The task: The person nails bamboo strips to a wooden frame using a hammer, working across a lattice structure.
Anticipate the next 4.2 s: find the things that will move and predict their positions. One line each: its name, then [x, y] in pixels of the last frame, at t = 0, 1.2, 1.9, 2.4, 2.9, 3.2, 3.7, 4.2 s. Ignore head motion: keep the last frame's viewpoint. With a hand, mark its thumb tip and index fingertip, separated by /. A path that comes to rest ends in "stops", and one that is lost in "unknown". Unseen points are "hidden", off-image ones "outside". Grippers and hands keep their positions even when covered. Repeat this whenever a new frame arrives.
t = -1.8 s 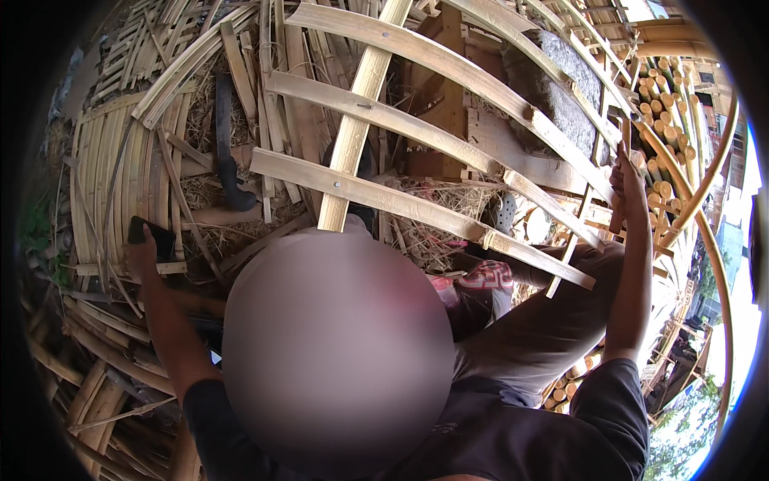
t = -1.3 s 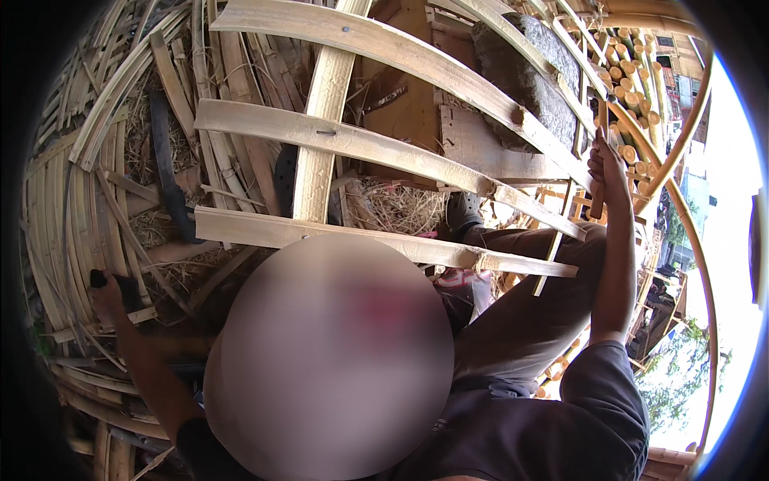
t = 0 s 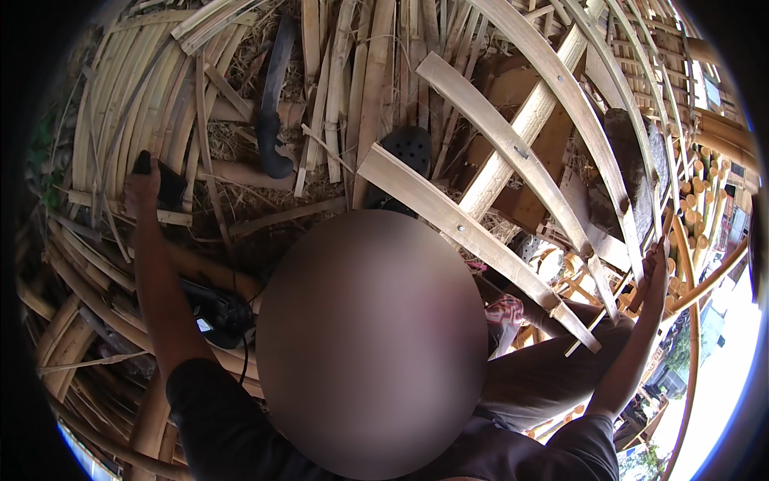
hammer with wooden handle: [658, 250] [657, 249] [647, 235] [635, 226] [629, 213] [625, 220] [635, 231] [636, 236]
bamboo lattice frame: [571, 156] [571, 156] [571, 156] [571, 156] [594, 137] [591, 148] [593, 146] [592, 157]
left hand: [155, 158]/[132, 180] [137, 160]/[121, 179] [193, 17]/[148, 97] [602, 336]/[634, 308] [593, 294]/[615, 283] [602, 245]/[630, 227] [622, 121]/[605, 105] [623, 116]/[600, 97]
right hand: [662, 239]/[653, 250] [662, 239]/[654, 251] [651, 216]/[639, 231] [642, 207]/[624, 216] [637, 198]/[611, 207] [637, 206]/[610, 212] [641, 217]/[618, 225] [643, 220]/[624, 229]

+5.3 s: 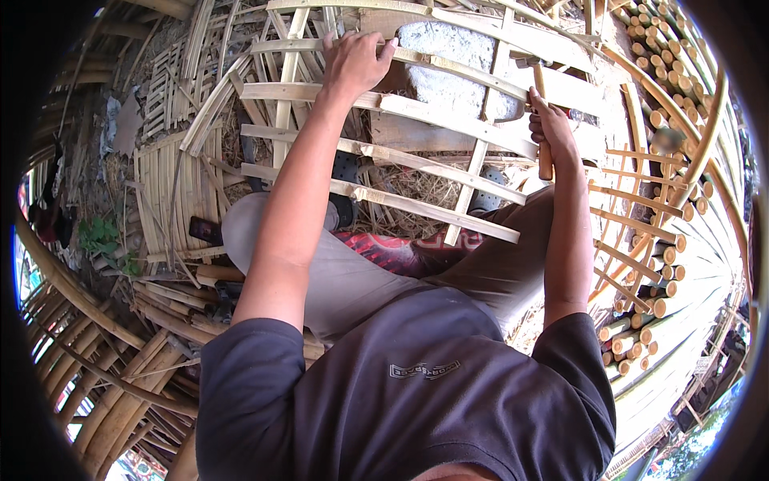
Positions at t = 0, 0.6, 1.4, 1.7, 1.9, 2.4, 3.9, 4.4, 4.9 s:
hammer with wooden handle: [542, 113] [542, 115] [545, 114] [543, 111] [542, 114] [552, 103] [541, 96] [531, 81] [536, 81]
right hand: [529, 92]/[533, 108] [528, 91]/[530, 108] [551, 93]/[540, 108] [541, 94]/[538, 109] [542, 96]/[533, 104] [545, 91]/[554, 96] [534, 98]/[538, 90] [527, 91]/[530, 76] [533, 94]/[533, 77]

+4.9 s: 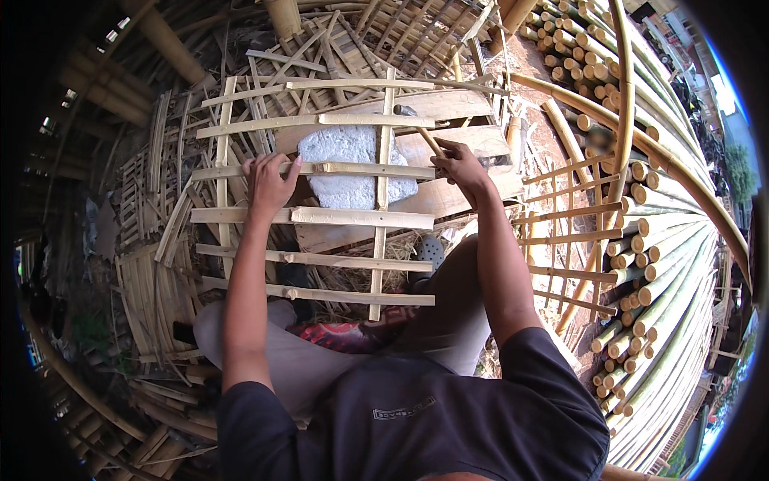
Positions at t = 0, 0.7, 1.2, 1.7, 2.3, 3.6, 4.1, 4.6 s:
hammer with wooden handle: [435, 147] [433, 146] [435, 143] [452, 157] [458, 154] [447, 172] [448, 191] [448, 197]
bamboo lattice frame: [312, 192] [311, 188] [309, 185] [280, 191] [254, 196] [295, 227] [304, 232] [310, 233]
left hand: [299, 161]/[287, 166] [300, 156]/[285, 161] [292, 150]/[279, 155] [266, 152]/[247, 156] [234, 149]/[214, 160] [276, 199]/[253, 217] [284, 203]/[267, 221] [285, 201]/[270, 210]
right hand: [433, 161]/[433, 143] [439, 166]/[435, 143] [441, 163]/[439, 142] [446, 167]/[447, 148] [447, 158]/[449, 143] [442, 171]/[448, 161] [436, 178]/[451, 162] [384, 151]/[402, 121]

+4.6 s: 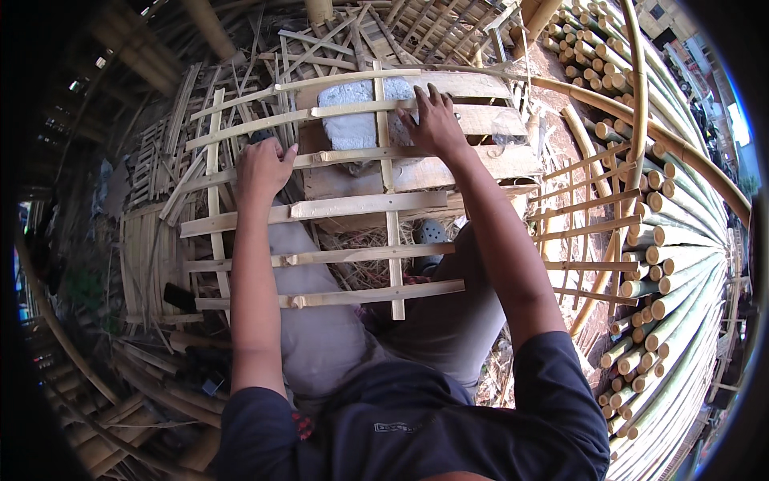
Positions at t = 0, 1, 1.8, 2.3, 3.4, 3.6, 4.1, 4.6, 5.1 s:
left hand: [294, 150]/[278, 158] [362, 132]/[340, 106] [359, 133]/[337, 108] [362, 133]/[343, 104] unknown
right hand: [399, 112]/[419, 87] [408, 111]/[417, 100] [410, 115]/[419, 107] [408, 122]/[419, 105] [404, 132]/[422, 100] [403, 133]/[421, 100] [404, 137]/[423, 104] [411, 142]/[424, 103] [410, 149]/[418, 109]

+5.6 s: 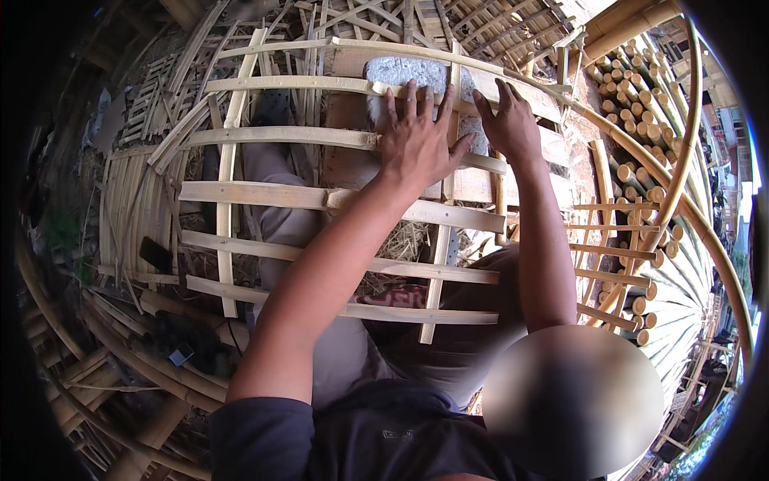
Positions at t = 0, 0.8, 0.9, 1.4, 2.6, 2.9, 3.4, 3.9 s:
right hand: [475, 94]/[500, 82] [474, 111]/[495, 99] [474, 111]/[495, 100] [472, 110]/[494, 101] [472, 109]/[492, 107] [497, 80]/[518, 81] [487, 79]/[500, 68] [471, 94]/[498, 75]

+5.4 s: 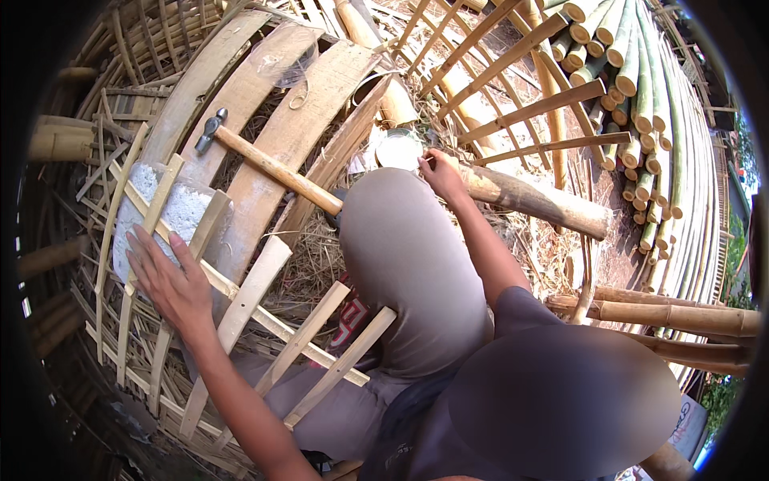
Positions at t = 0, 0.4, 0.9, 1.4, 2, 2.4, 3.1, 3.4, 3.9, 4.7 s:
bamboo lattice frame: [198, 307] [187, 312] [192, 312] [194, 308] [199, 316] [201, 329] stops
left hand: [174, 237]/[138, 225] [162, 244]/[132, 228] [160, 246]/[132, 229] [163, 242]/[133, 227] [182, 223]/[139, 222] [186, 215]/[140, 217] unknown
right hand: [420, 160]/[424, 162] [405, 163]/[410, 156] [406, 157]/[402, 151] [407, 153]/[401, 149] [450, 126]/[450, 108] [309, 66]/[295, 44] [159, 181]/[156, 174] [157, 185]/[156, 180] [199, 79]/[196, 55] [156, 191]/[150, 183]

